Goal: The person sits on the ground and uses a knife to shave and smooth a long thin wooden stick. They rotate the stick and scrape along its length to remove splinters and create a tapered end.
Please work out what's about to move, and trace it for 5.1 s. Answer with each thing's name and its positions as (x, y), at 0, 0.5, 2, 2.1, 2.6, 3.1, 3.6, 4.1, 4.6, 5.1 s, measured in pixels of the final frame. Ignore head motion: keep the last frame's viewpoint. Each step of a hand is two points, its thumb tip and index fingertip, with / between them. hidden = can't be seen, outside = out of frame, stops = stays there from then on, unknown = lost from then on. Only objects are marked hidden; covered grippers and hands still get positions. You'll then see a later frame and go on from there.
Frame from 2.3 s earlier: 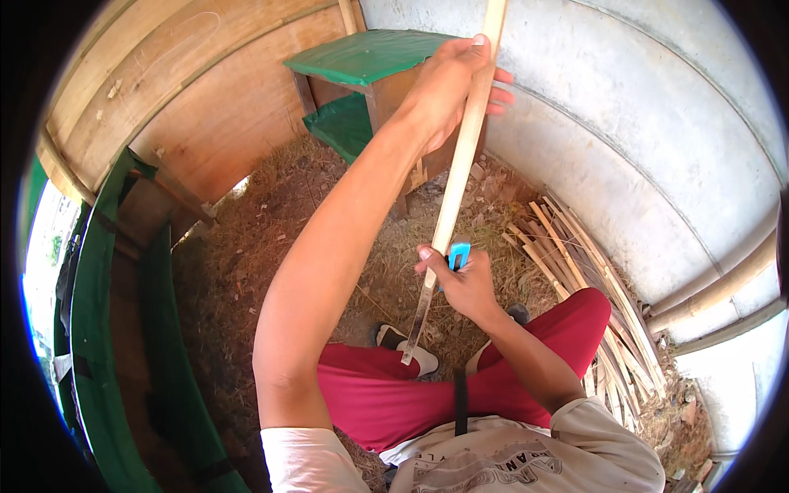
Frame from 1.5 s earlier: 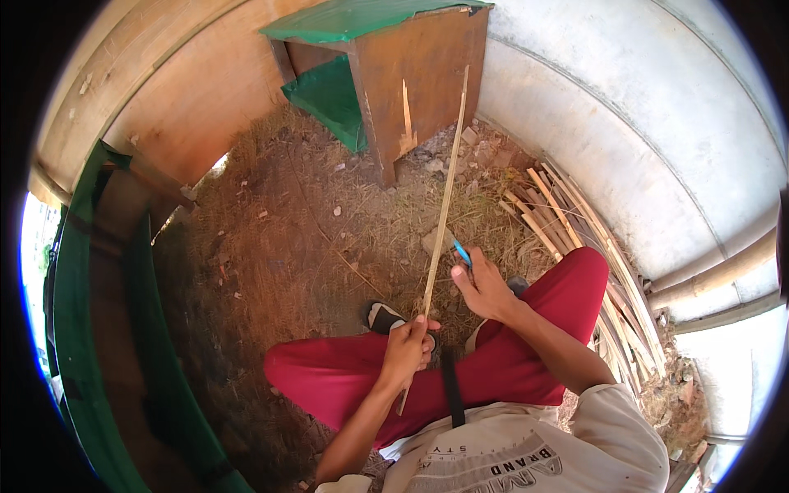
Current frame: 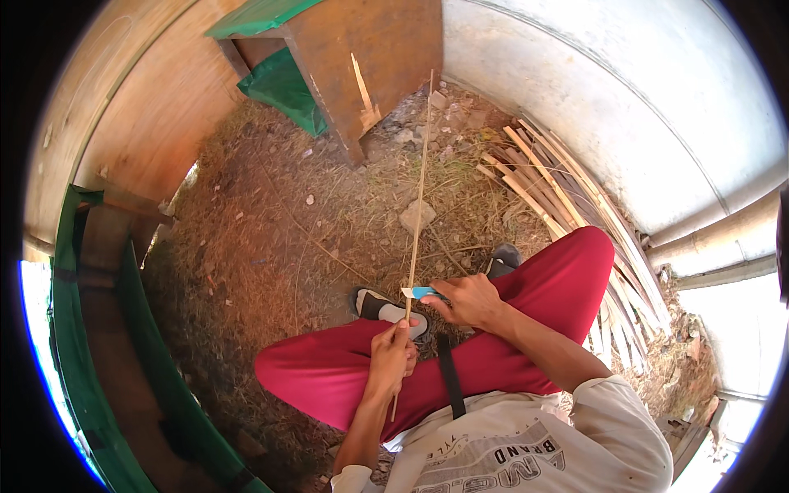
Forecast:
long thin wooden stick: (417, 234) (414, 234) (429, 248) (431, 252) (436, 263) (449, 276) (376, 248) (383, 221) (397, 221) (408, 216)
blue utility knife: (425, 293) (423, 289) (462, 178) (470, 165) (486, 137) (499, 133) (472, 173) (431, 234) (416, 273) (421, 280)
left hand: (403, 321)/(417, 327) (401, 322)/(415, 329) (389, 405)/(400, 407) (388, 410)/(398, 412) (379, 427)/(387, 431) (373, 434)/(382, 439) (356, 426)/(361, 423) (378, 387)/(385, 382) (391, 352)/(398, 347) (399, 325)/(411, 324)
right hand: (427, 302)/(436, 287) (425, 298)/(435, 282) (462, 181)/(476, 183) (469, 168)/(484, 174) (482, 140)/(502, 149) (492, 139)/(509, 151) (523, 150)/(539, 156) (433, 236)/(435, 235) (418, 278)/(419, 269) (421, 288)/(432, 278)

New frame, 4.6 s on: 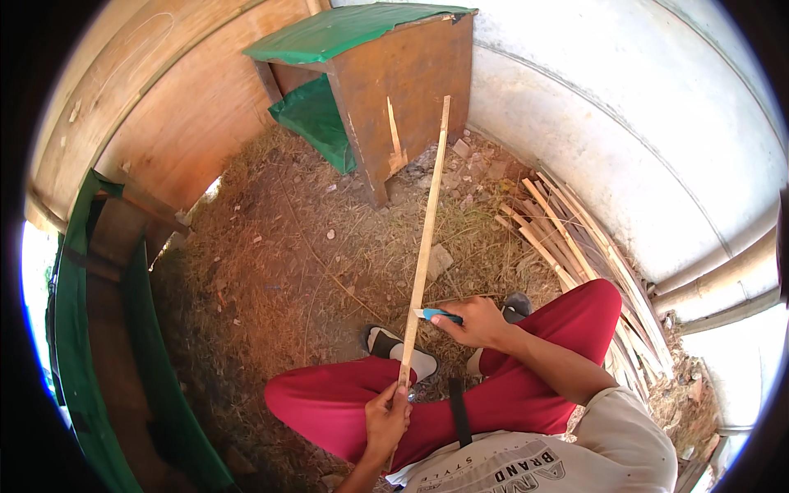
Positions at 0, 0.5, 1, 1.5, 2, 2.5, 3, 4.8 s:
long thin wooden stick: (422, 265) (433, 262) (428, 272) (445, 298) (460, 305) (450, 304) (414, 272) (445, 260)
blue utility knife: (436, 316) (440, 322) (437, 323) (464, 278) (502, 230) (508, 188) (497, 207) (442, 318)
left hand: (405, 388)/(411, 384) (416, 364)/(427, 364) (413, 370)/(424, 371) (419, 390)/(428, 391) (398, 440)/(402, 450) (362, 462)/(367, 469) (383, 415)/(386, 409) (428, 355)/(436, 364)
right hand: (438, 321)/(439, 313) (441, 330)/(450, 321) (437, 330)/(448, 319) (457, 293)/(470, 290) (495, 232)/(503, 238) (504, 197)/(516, 205) (497, 215)/(507, 229) (448, 324)/(456, 320)

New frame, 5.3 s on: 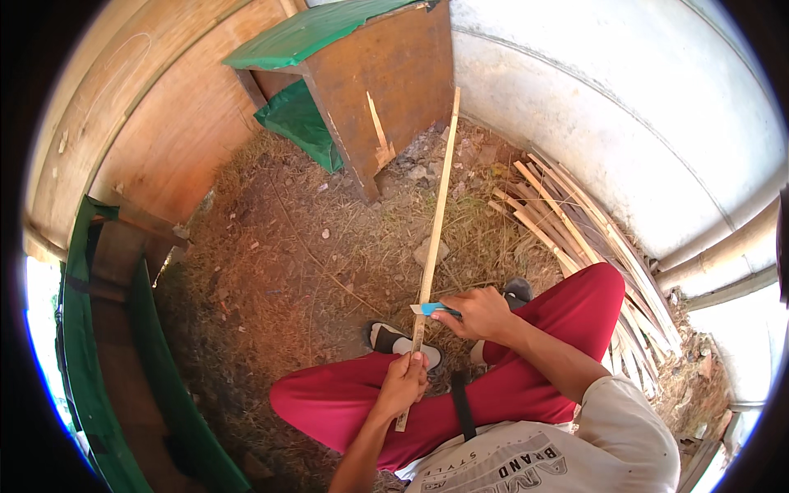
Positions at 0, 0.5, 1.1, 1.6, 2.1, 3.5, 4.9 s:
long thin wooden stick: (434, 246) (423, 258) (420, 261) (419, 267) (427, 275) (448, 283) (450, 225)
blue utility knife: (434, 309) (429, 308) (428, 304) (426, 302) (437, 282) hidden (468, 228)
left hand: (418, 352)/(427, 367) (414, 358)/(420, 372) (412, 359)/(417, 375) (411, 365)/(414, 378) (418, 372)/(421, 384) (378, 442)/(387, 453) (421, 349)/(431, 359)
right hand: (436, 318)/(444, 305) (432, 314)/(442, 305) (430, 311)/(440, 303) (431, 310)/(438, 298) (438, 296)/(446, 288) (521, 191)/(535, 195) (451, 240)/(449, 244)

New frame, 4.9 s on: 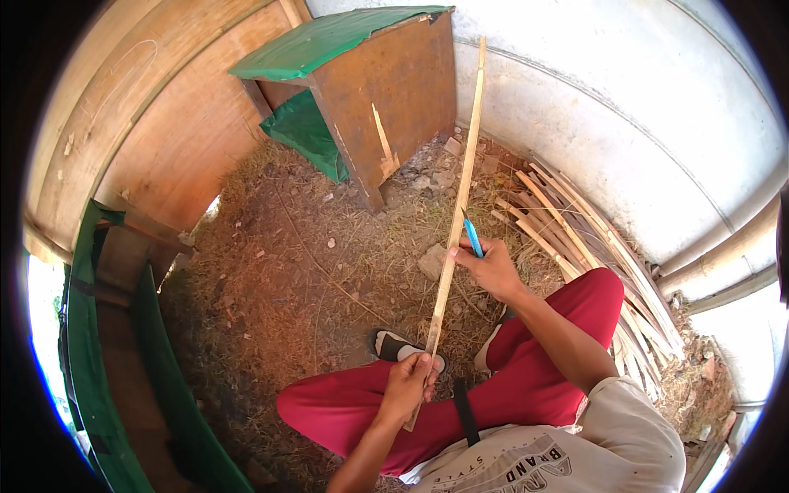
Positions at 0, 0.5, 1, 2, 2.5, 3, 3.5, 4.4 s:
long thin wooden stick: (455, 234) (442, 252) (434, 248) (434, 243) (436, 253) (432, 261) (430, 278) (432, 296)
blue utility knife: (472, 237) (482, 237) (466, 256) (445, 311) (452, 287) (452, 305) (440, 311) (443, 315)
left hand: (426, 354)/(436, 364) (413, 350)/(433, 359) (409, 348)/(432, 357) (422, 351)/(429, 360) (425, 366)/(434, 373) (414, 378)/(428, 382) (411, 384)/(428, 394) (406, 402)/(424, 411)
right hand: (456, 249)/(453, 253) (484, 240)/(472, 247) (469, 264)/(471, 268) (449, 321)/(457, 306) (457, 296)/(468, 287) (455, 311)/(457, 305) (444, 317)/(452, 309) (448, 320)/(455, 309)

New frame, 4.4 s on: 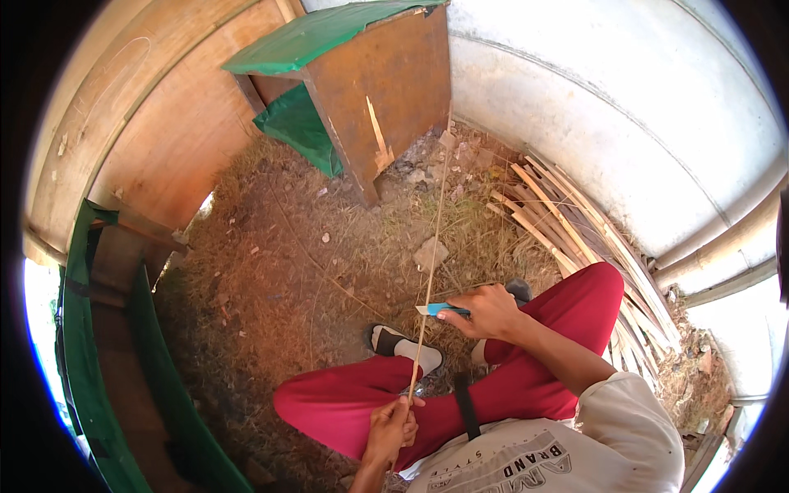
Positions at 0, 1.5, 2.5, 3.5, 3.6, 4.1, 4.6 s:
long thin wooden stick: (429, 290) (459, 307) (402, 298) (438, 255) (438, 255) (443, 246) (441, 250)
blue utility knife: (440, 309) (509, 170) (501, 211) (473, 245) (474, 245) (472, 247) (467, 257)
left hand: (404, 398)/(422, 407) (380, 455)/(390, 458) (353, 461)/(371, 463) (396, 403)/(421, 407) (397, 404)/(419, 407) (408, 405)/(413, 397) (415, 398)/(389, 373)
right hand: (445, 314)/(453, 303) (510, 171)/(525, 180) (507, 214)/(510, 230) (449, 252)/(445, 250) (447, 257)/(445, 252) (445, 261)/(447, 255) (441, 271)/(443, 263)

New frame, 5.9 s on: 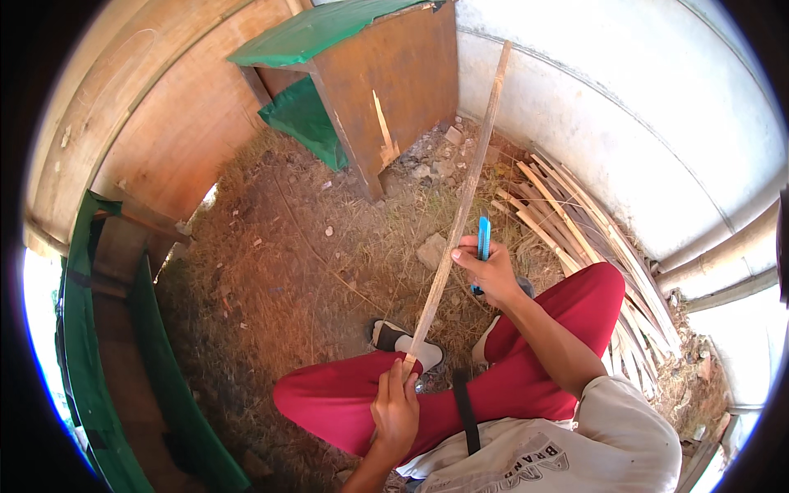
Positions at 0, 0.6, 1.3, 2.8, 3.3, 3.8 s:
long thin wooden stick: (454, 240) (453, 247) (445, 262) (442, 283) (443, 284) (469, 318)
blue utility knife: (483, 243) (485, 242) (449, 325) (466, 240) (475, 191) (539, 160)
left hand: (414, 377)/(397, 363) (418, 374)/(405, 364) (430, 350)/(440, 350) (414, 406)/(423, 406) (398, 427)/(405, 424) (387, 450)/(396, 448)
right hand: (454, 254)/(458, 245) (457, 251)/(460, 243) (454, 335)/(460, 315) (465, 245)/(478, 242) (473, 196)/(488, 198) (539, 159)/(554, 172)

